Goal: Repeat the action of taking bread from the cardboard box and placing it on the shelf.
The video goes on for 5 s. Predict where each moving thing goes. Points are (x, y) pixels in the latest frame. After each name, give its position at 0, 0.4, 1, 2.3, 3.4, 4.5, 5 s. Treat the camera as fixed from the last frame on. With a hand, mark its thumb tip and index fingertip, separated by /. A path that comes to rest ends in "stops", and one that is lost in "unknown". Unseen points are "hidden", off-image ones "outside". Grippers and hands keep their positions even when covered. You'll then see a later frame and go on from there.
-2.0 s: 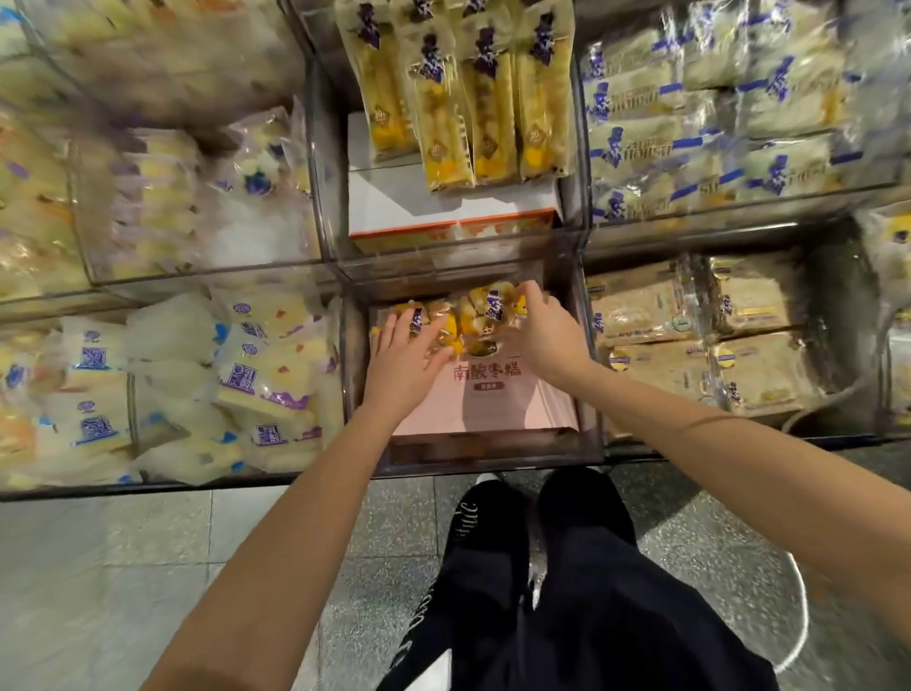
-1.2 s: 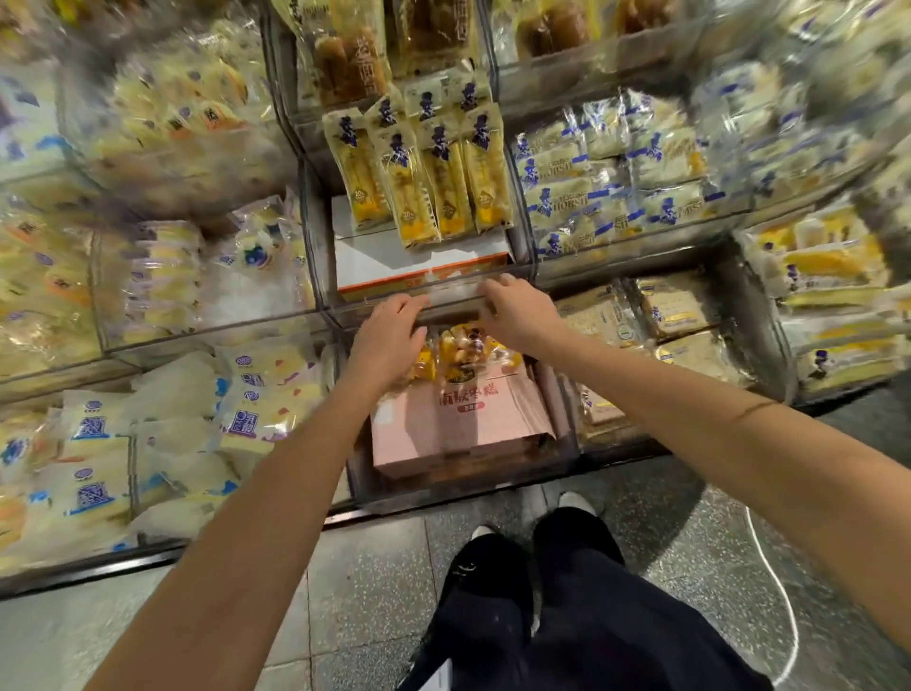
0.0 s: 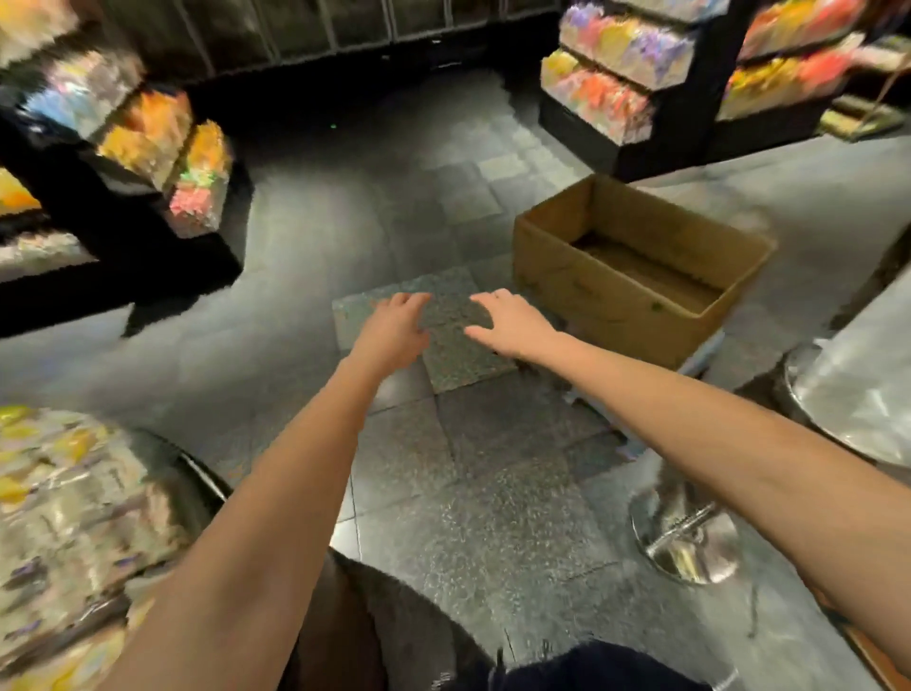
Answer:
yellow bread packet: hidden hidden hidden (606, 277) (607, 288) (611, 188) (514, 129)
yellow bread packet: hidden hidden hidden (597, 302) (604, 310) (640, 201) (563, 126)
left hand: (421, 335)/(424, 299) (543, 257)/(554, 234) (582, 192)/(593, 182) (592, 280)/(606, 275) (594, 295)/(616, 284) (607, 191)/(614, 184) (513, 130)/(516, 122)
right hand: (465, 329)/(473, 296) (580, 272)/(590, 250) (638, 211)/(652, 199) (606, 305)/(603, 297) (606, 325)/(605, 303) (638, 205)/(639, 196) (565, 125)/(556, 115)

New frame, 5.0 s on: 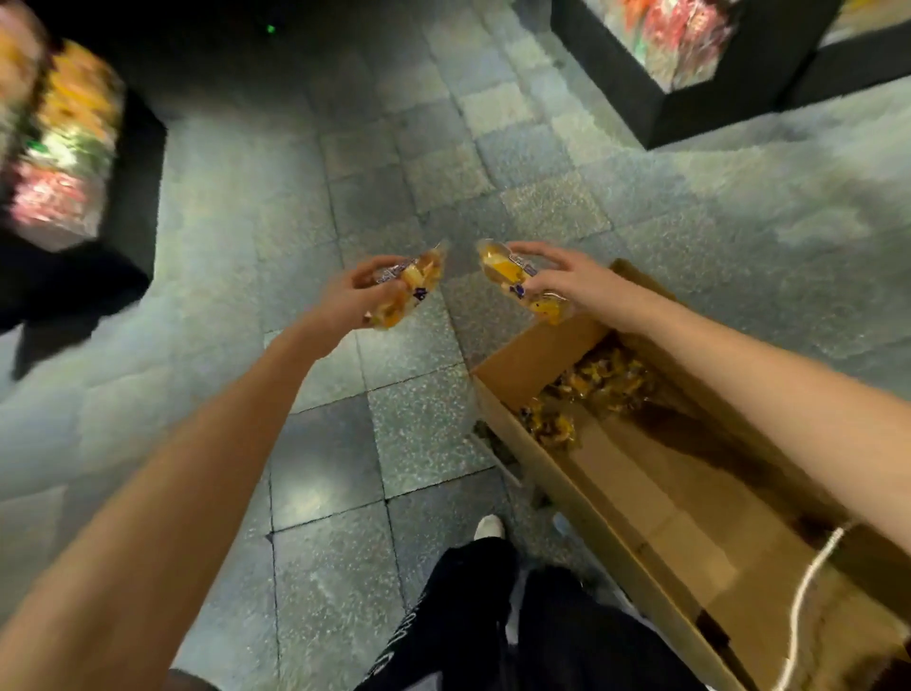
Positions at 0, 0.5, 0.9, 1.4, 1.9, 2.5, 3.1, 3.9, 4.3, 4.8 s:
yellow bread packet: (407, 286) outside hidden hidden hidden hidden hidden hidden hidden hidden
yellow bread packet: (521, 281) (180, 474) outside hidden hidden hidden hidden hidden hidden hidden
left hand: (405, 290)/(411, 267) (38, 565)/(27, 513) outside unknown
right hand: (523, 284)/(505, 246) (190, 483)/(124, 448) outside unknown

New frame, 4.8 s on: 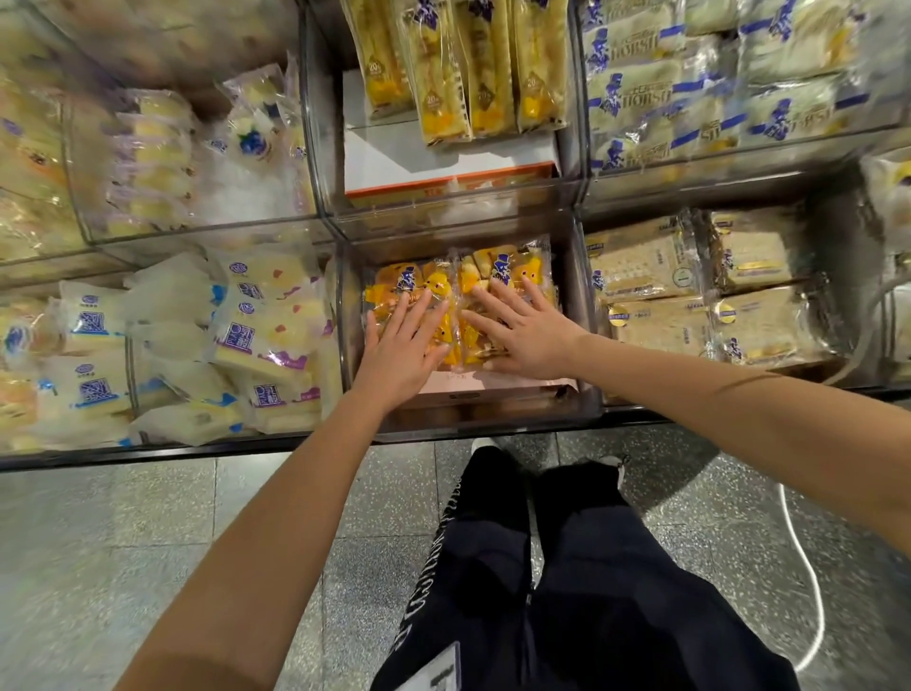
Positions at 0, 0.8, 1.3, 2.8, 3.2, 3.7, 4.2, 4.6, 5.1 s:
left hand: (446, 343)/(440, 298) (686, 168)/(716, 93) outside unknown
right hand: (482, 363)/(464, 305) (752, 211)/(794, 116) outside unknown

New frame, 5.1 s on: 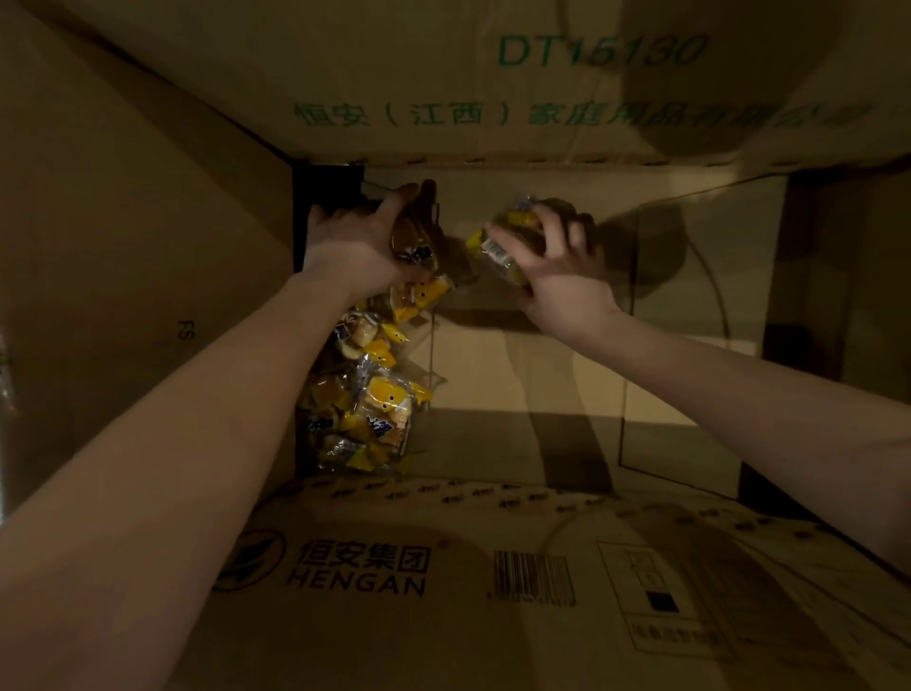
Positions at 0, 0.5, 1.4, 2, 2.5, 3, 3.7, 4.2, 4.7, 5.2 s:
yellow bread packet: (414, 261) (443, 271) hidden hidden hidden hidden hidden hidden outside outside
yellow bread packet: (511, 245) (523, 271) hidden hidden hidden hidden hidden hidden outside outside
right hand: (522, 288)/(492, 223) (519, 282)/(523, 191) unknown

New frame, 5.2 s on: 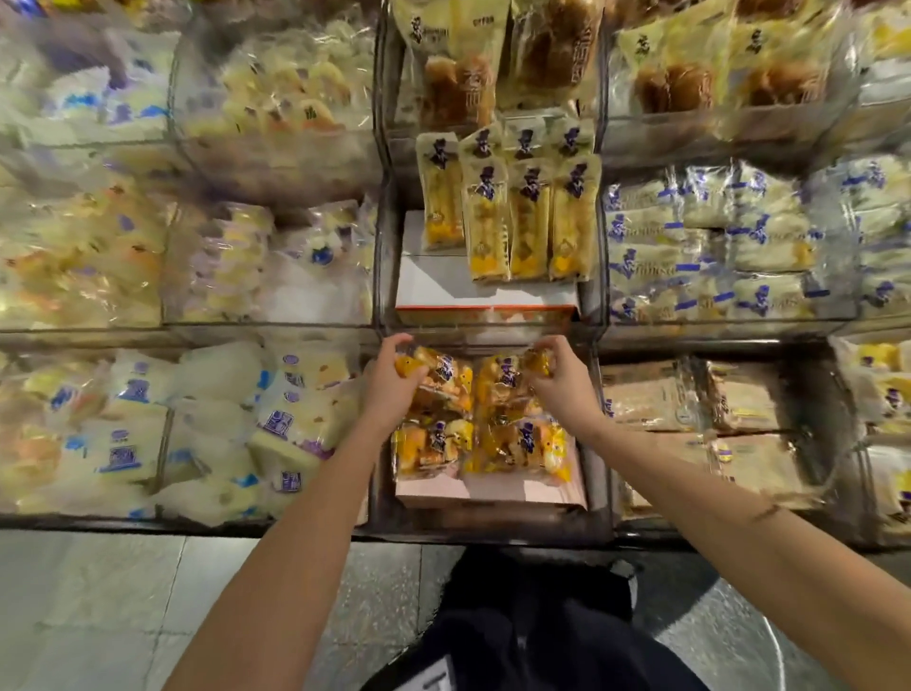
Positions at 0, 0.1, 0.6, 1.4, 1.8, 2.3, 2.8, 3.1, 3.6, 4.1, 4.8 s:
yellow bread packet: (436, 378) (437, 380) (447, 388) (447, 388) (447, 403) (447, 403) hidden hidden hidden hidden hidden
left hand: (425, 365)/(411, 337) (425, 367)/(412, 340) (442, 384)/(432, 361) (446, 396)/(447, 363) (465, 386)/(470, 362) (708, 412)/(726, 375) outside outside unknown
right hand: (525, 371)/(533, 350) (528, 374)/(537, 357) (529, 402)/(520, 367) (522, 402)/(518, 371) (536, 389)/(535, 361) (841, 458)/(862, 416) outside outside unknown

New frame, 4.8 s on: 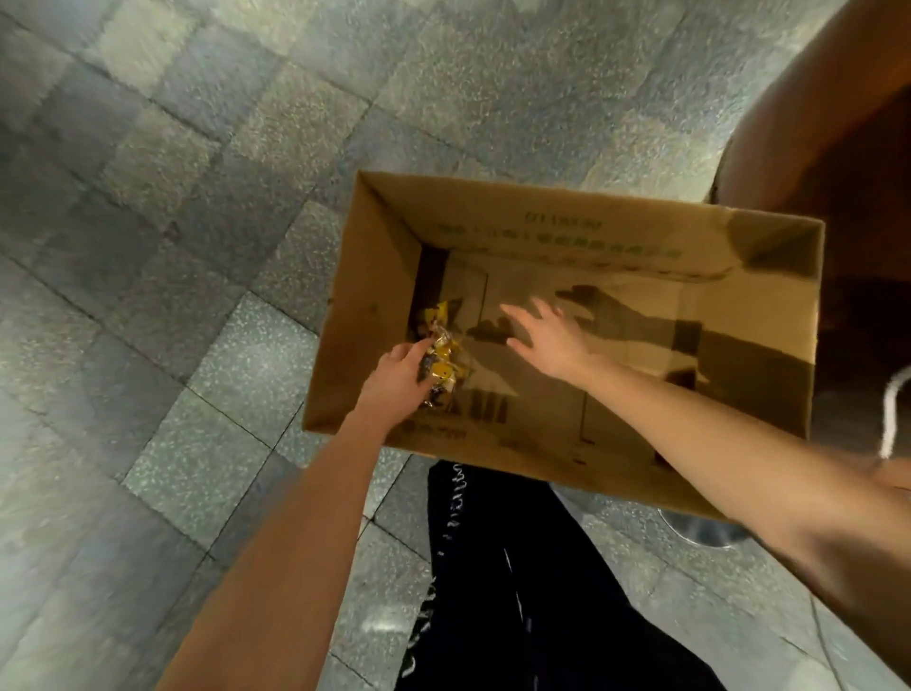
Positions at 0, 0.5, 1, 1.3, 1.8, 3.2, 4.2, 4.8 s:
yellow bread packet: (443, 376) (443, 376) (435, 382) (444, 381) (447, 388) (333, 358) outside outside
yellow bread packet: (437, 326) (437, 326) (441, 331) (496, 329) (508, 365) (418, 311) outside outside
left hand: (432, 375)/(430, 336) (431, 380)/(426, 347) (426, 382)/(425, 349) (442, 391)/(447, 348) (451, 395)/(449, 365) (344, 327)/(322, 274) outside unknown
right hand: (508, 339)/(503, 302) (453, 333)/(444, 307) (443, 340)/(433, 316) (489, 334)/(492, 324) (505, 362)/(500, 330) (416, 303)/(414, 271) outside unknown

